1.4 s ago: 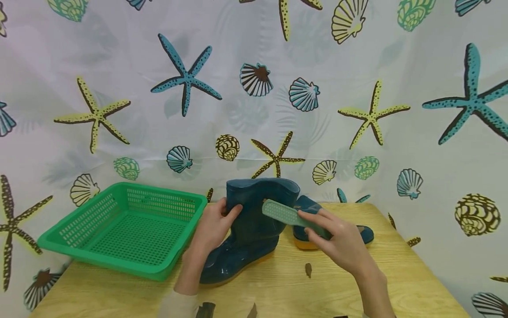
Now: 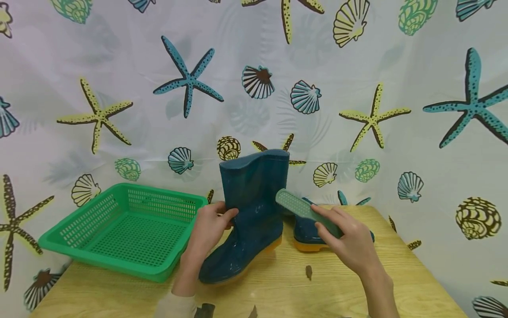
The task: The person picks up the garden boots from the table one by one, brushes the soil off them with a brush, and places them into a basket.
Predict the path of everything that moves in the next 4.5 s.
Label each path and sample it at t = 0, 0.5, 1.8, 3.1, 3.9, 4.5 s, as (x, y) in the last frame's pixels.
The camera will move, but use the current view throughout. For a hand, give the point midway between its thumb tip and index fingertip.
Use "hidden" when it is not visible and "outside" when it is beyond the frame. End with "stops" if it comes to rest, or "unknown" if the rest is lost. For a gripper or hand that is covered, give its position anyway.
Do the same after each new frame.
blue rubber boot with yellow sole: (251, 216) (233, 198) (128, 200) (151, 199) (152, 210) (152, 210)
left hand: (240, 209) (224, 190) (141, 193) (174, 202) (236, 199) (277, 206)
right hand: (313, 215) (313, 214) (312, 216) (311, 219) (315, 216) (323, 215)

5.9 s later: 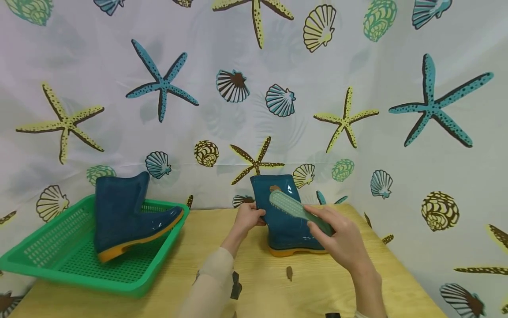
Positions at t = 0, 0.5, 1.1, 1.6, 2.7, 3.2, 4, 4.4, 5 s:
blue rubber boot with yellow sole: (285, 223) (271, 218) (253, 226) (247, 232) (239, 236) (239, 237) (236, 239) stops
pale green scrub brush: (297, 210) (295, 210) (289, 209) (277, 213) (271, 216) (265, 219) (265, 222) (262, 224) (260, 225)
brown patch of soil: (275, 188) (269, 185) (252, 199) (244, 211) (237, 209) (235, 212) (232, 217) hidden hidden
left hand: (262, 208) (252, 206) (232, 216) (229, 229) (219, 215) (213, 225) (215, 224) stops
right hand: (306, 213) (304, 214) (299, 214) (289, 217) (282, 219) (276, 221) (277, 222) (274, 224) (274, 225)

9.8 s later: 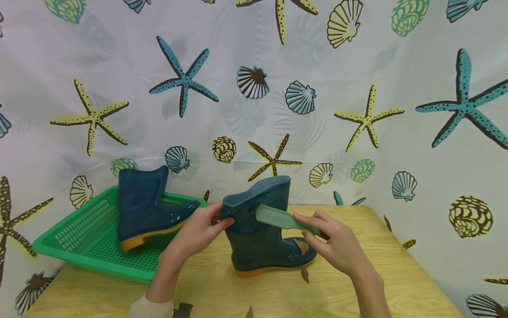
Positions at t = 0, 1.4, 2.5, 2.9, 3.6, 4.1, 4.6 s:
pale green scrub brush: (288, 221) (287, 223) (289, 223) (289, 219) (291, 220) (286, 232) (292, 217)
brown patch of soil: (253, 210) (251, 212) (252, 216) (253, 216) (255, 217) (256, 219) (259, 223)

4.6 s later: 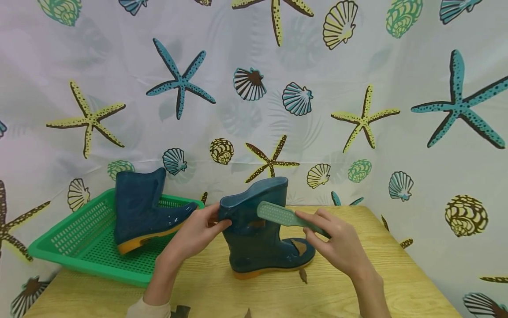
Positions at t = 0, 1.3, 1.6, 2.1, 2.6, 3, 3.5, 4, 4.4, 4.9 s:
blue rubber boot with yellow sole: (257, 234) (256, 235) (256, 235) (251, 234) (246, 233) stops
pale green scrub brush: (289, 218) (300, 217) (300, 217) (299, 219) (298, 220) (298, 221) (295, 233) (296, 240) stops
brown patch of soil: (256, 224) (197, 273) stops
left hand: (236, 215) (234, 215) (234, 215) (230, 215) (222, 212) stops
right hand: (300, 220) (309, 217) (309, 217) (306, 219) (305, 220) (305, 222) (302, 231) (302, 239) stops

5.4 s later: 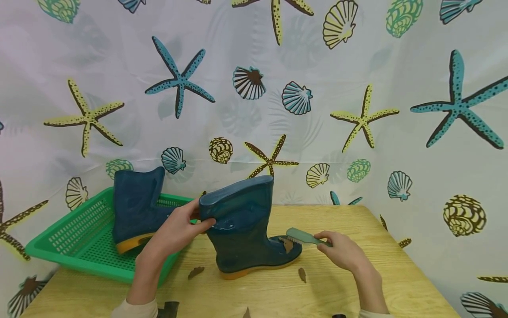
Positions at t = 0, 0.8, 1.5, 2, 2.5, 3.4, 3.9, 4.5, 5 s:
pale green scrub brush: (307, 238) (307, 240) (307, 240) (296, 238) (302, 236) (295, 233) (303, 235) (299, 237) (297, 237)
right hand: (313, 238) (314, 240) (313, 240) (303, 237) (308, 236) (301, 235) (309, 236) (304, 237) (302, 237)

